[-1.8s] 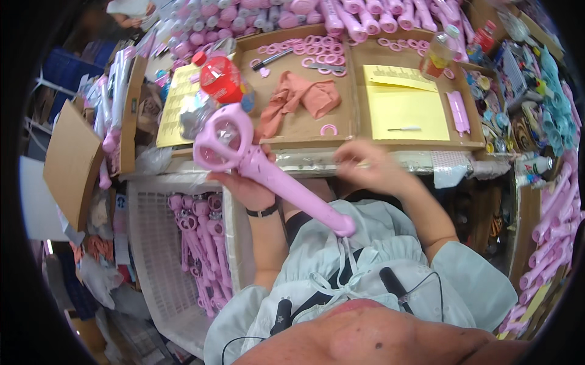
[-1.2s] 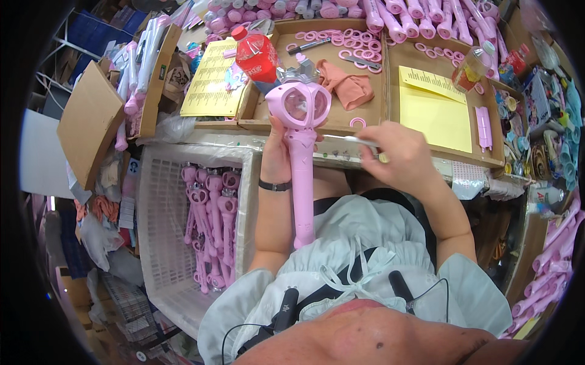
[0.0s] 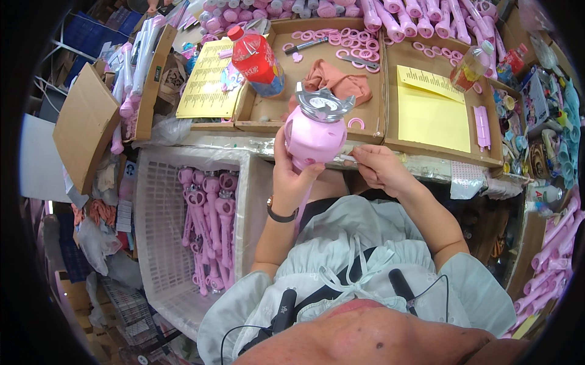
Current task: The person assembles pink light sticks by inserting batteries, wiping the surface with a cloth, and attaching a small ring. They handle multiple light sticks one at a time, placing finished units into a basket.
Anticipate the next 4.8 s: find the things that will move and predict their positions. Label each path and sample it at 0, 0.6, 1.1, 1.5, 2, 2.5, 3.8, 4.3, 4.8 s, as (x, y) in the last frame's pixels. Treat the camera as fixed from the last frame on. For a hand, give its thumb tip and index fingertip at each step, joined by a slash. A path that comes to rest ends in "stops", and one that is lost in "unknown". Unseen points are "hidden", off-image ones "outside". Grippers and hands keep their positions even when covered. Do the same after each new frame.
pink light stick with silver crown: (313, 151) (312, 158) (308, 164) (314, 161) (319, 162) (319, 160) (322, 151) (328, 155) (325, 151)
small white screwdriver: (348, 158) (339, 166) (344, 160) (350, 159) (350, 165) (343, 170) (349, 168) (349, 171) (349, 174)
left hand: (322, 163)/(288, 123) (319, 163)/(294, 124) (286, 138)/(306, 131) (320, 148)/(303, 126) (340, 164)/(297, 123) (333, 165)/(308, 130) (345, 174)/(287, 130) (347, 181)/(287, 134) (346, 178)/(289, 129)
right hand: (353, 151)/(348, 165) (350, 155)/(342, 172) (348, 166)/(350, 159) (347, 162)/(350, 157) (354, 171)/(357, 164) (349, 178)/(353, 170) (352, 180)/(352, 177) (354, 171)/(352, 173) (353, 178)/(354, 172)

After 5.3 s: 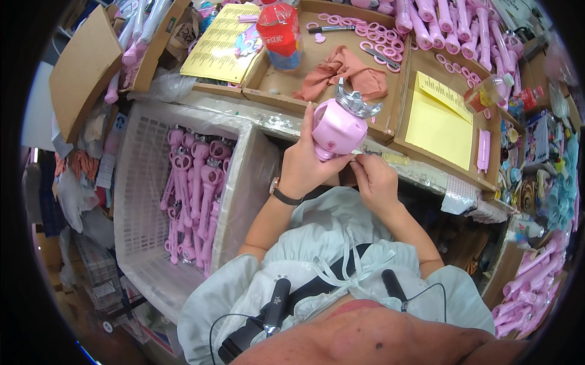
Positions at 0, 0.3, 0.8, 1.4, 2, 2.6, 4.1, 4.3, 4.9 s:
pink light stick with silver crown: (336, 133) (338, 137) (339, 153) (338, 156) (333, 150) (318, 109) (320, 121) (321, 125) (292, 131)
small white screwdriver: hidden hidden hidden hidden hidden (356, 182) (365, 191) (364, 192) (333, 130)
left hand: (349, 158)/(307, 106) (349, 162)/(311, 109) (346, 176)/(318, 113) (344, 179)/(318, 115) (340, 177)/(309, 113) (332, 124)/(327, 103) (332, 133)/(341, 117) (332, 140)/(338, 122) (248, 128)/(290, 91)
right hand: (354, 165)/(358, 161) (355, 163)/(351, 170) (353, 173)/(346, 186) (353, 173)/(349, 186) (348, 175)/(343, 189) (333, 187)/(350, 173) (341, 198)/(357, 185) (340, 199)/(357, 186) (343, 140)/(344, 131)

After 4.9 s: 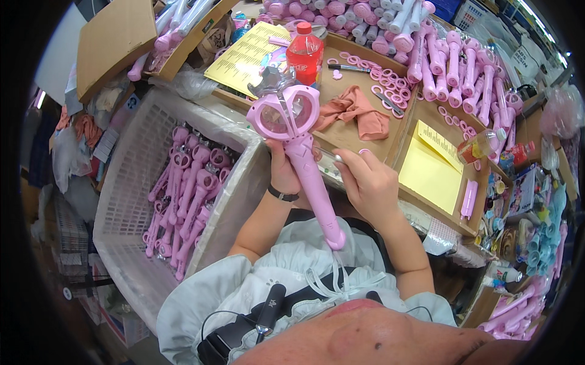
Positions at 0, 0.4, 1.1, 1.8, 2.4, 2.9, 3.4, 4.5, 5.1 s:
pink light stick with silver crown: (300, 152) (298, 139) (322, 168) (298, 143) (304, 150) (310, 147) (309, 150) (288, 163) (310, 153)
small white screwdriver: (336, 158) (327, 148) (335, 180) (340, 202) (342, 203) (348, 208) (349, 209) (404, 186) (404, 186)
left hand: (262, 140)/(305, 117) (301, 158)/(298, 125) (320, 195)/(300, 133) (260, 128)/(302, 105) (292, 147)/(313, 132) (292, 123)/(265, 100) (281, 131)/(251, 105) (245, 142)/(281, 128) (274, 126)/(306, 120)
right hand: (343, 169)/(346, 160) (337, 161)/(338, 149) (344, 184)/(340, 194) (308, 214)/(330, 203) (317, 230)/(332, 210) (334, 214)/(349, 200) (331, 222)/(345, 205) (423, 138)/(431, 130) (421, 144)/(426, 130)

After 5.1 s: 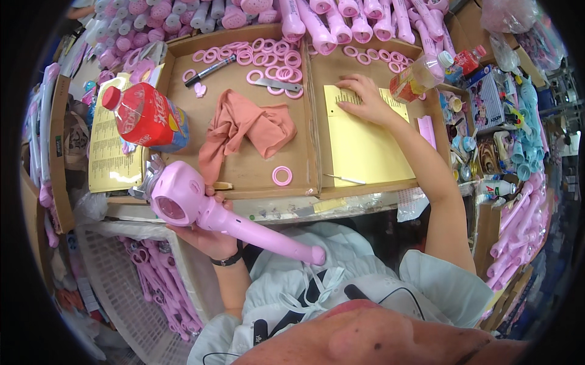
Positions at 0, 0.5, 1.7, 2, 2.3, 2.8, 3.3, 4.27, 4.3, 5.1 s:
right hand: (341, 105)/(341, 84) (339, 96)/(343, 79) (339, 94)/(343, 85) (339, 92)/(345, 83) (339, 93)/(345, 85) (339, 94)/(344, 87) (342, 93)/(345, 91) (335, 78)/(337, 73) (335, 78)/(337, 73) (337, 72)/(336, 77)

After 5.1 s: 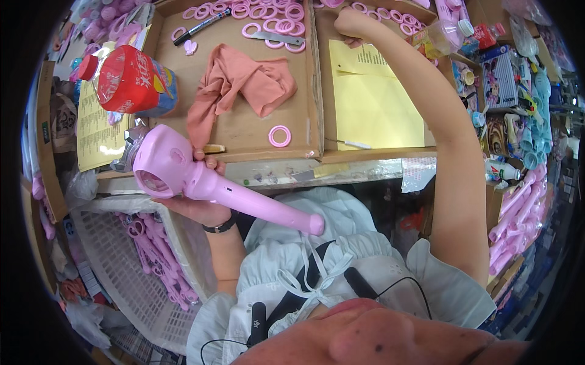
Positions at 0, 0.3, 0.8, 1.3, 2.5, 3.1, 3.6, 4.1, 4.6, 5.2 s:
pink light stick with silver crown: (214, 186) (213, 186) (197, 196) (191, 223) (225, 196) (226, 196) (227, 194) (229, 196) (220, 217) (153, 101)
clear label sticker with black text: (352, 42) (352, 19) (358, 105) (370, 151) (285, 173) (283, 170) (283, 169) (284, 168) (286, 183) (237, 167)
left hand: (154, 202)/(180, 144) (155, 201)/(184, 144) (150, 252)/(144, 184) (161, 262)/(152, 210) (213, 212)/(195, 189) (215, 209)/(196, 188) (215, 207)/(197, 187) (217, 210)/(198, 188) (222, 234)/(189, 208) (168, 186)/(136, 130)
right hand: (344, 28)/(341, 33) (353, 21)/(352, 12) (372, 113)/(370, 100) (380, 152)/(382, 154) (302, 174)/(310, 158) (302, 166)/(308, 152) (303, 166)/(309, 151) (297, 171)/(309, 150) (337, 148)/(367, 122) (266, 185)/(280, 158)

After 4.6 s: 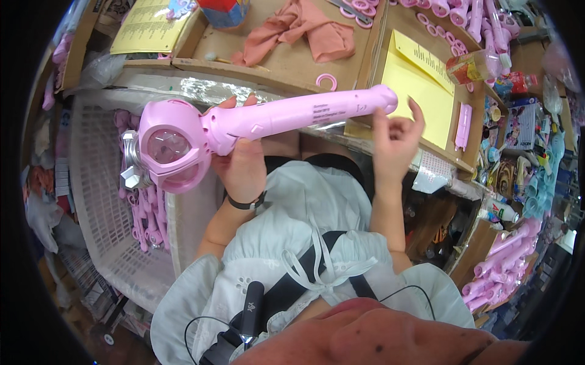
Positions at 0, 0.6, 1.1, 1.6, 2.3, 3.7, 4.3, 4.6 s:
pink light stick with silver crown: (247, 123) outside outside (270, 6) (271, 40) (262, 54) outside outside
clear label sticker with black text: (328, 113) (300, 68) (300, 94) (297, 107) (294, 124) (290, 136) hidden hidden
left hand: (241, 140)/(217, 104) (251, 25)/outside (301, 45)/(361, 57) (303, 64)/(293, 36) (268, 64)/(276, 45) (269, 82)/(267, 42) (279, 68)/(260, 27) (316, 130)/(323, 108)
right hand: (376, 113)/(407, 102) (302, 115)/(329, 92) (284, 175)/(288, 141) (291, 140)/(310, 115) (289, 162)/(302, 135) (289, 173)/(303, 146) (364, 143)/(361, 119) outside

